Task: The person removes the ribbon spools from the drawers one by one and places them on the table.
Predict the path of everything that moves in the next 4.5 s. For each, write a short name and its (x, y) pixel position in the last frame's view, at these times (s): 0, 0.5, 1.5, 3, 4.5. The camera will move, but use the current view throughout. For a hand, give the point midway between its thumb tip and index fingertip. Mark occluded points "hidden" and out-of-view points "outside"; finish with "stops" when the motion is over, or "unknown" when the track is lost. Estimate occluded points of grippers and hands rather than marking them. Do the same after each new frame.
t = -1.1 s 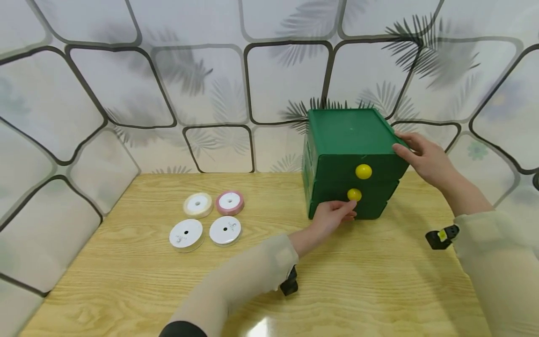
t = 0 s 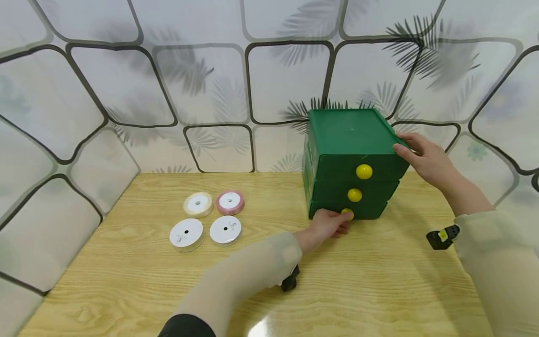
green bottom drawer with yellow knob: (349, 210) (351, 210) (355, 229) (359, 243) (359, 246)
left hand: (350, 218) (350, 220) (360, 252) (368, 278) (350, 222)

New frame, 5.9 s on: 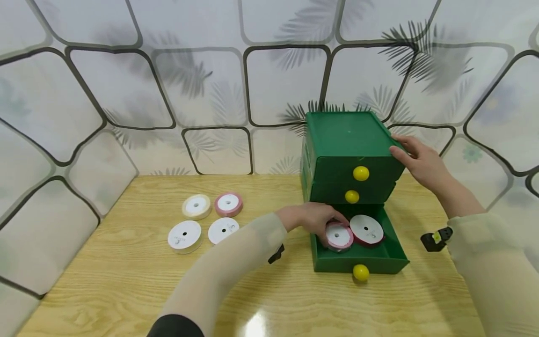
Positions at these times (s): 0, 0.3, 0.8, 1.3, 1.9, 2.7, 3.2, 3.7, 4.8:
pink ribbon spool: (339, 236) (338, 239) (338, 240) (338, 240) (338, 233) (306, 212) (271, 224) (230, 239) (171, 265)
left hand: (339, 235) (338, 237) (337, 239) (337, 238) (339, 232) (310, 215) (274, 224) (234, 238) (175, 265)

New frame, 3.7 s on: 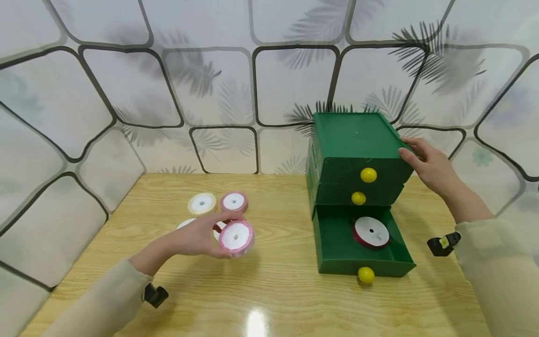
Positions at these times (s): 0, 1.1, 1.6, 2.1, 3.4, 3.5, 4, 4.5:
pink ribbon spool: (237, 238) (178, 263) (176, 269) stops
left hand: (240, 237) (182, 263) (181, 269) (183, 262) (301, 219) (310, 220) (346, 228) (366, 234)

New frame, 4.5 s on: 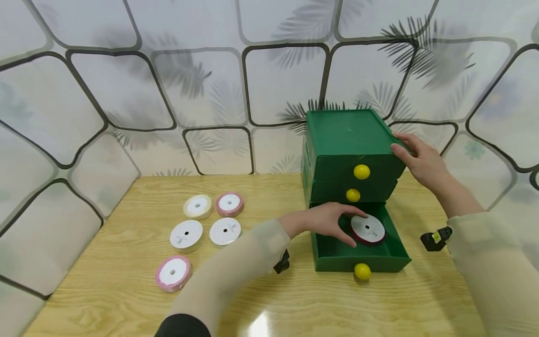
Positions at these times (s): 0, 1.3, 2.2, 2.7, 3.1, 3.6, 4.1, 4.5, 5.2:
red ribbon spool with white face: (368, 229) (369, 235) (363, 232) (347, 228) (333, 225) (312, 222) (277, 226) (249, 236) (221, 250)
left hand: (361, 231) (367, 234) (363, 231) (348, 229) (334, 226) (313, 223) (278, 227) (251, 236) (224, 251)

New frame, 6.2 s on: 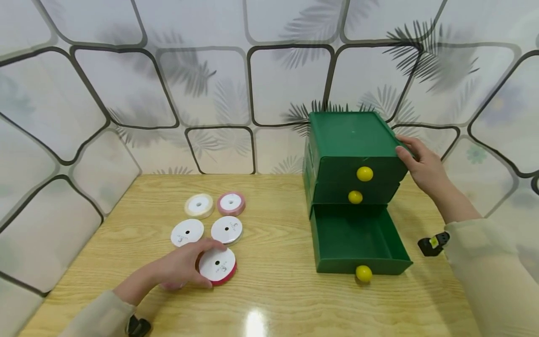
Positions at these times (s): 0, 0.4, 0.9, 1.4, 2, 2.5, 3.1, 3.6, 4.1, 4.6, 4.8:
green bottom drawer with yellow knob: (358, 243) (358, 243) (358, 243) (358, 243) (358, 243) (358, 243) (358, 243) (359, 242) (358, 240) (355, 228) (353, 222)
left hand: (221, 268) (220, 267) (241, 250) (288, 252) (327, 279) (346, 282) (364, 282) (371, 275) (369, 267) (361, 243) (358, 234)

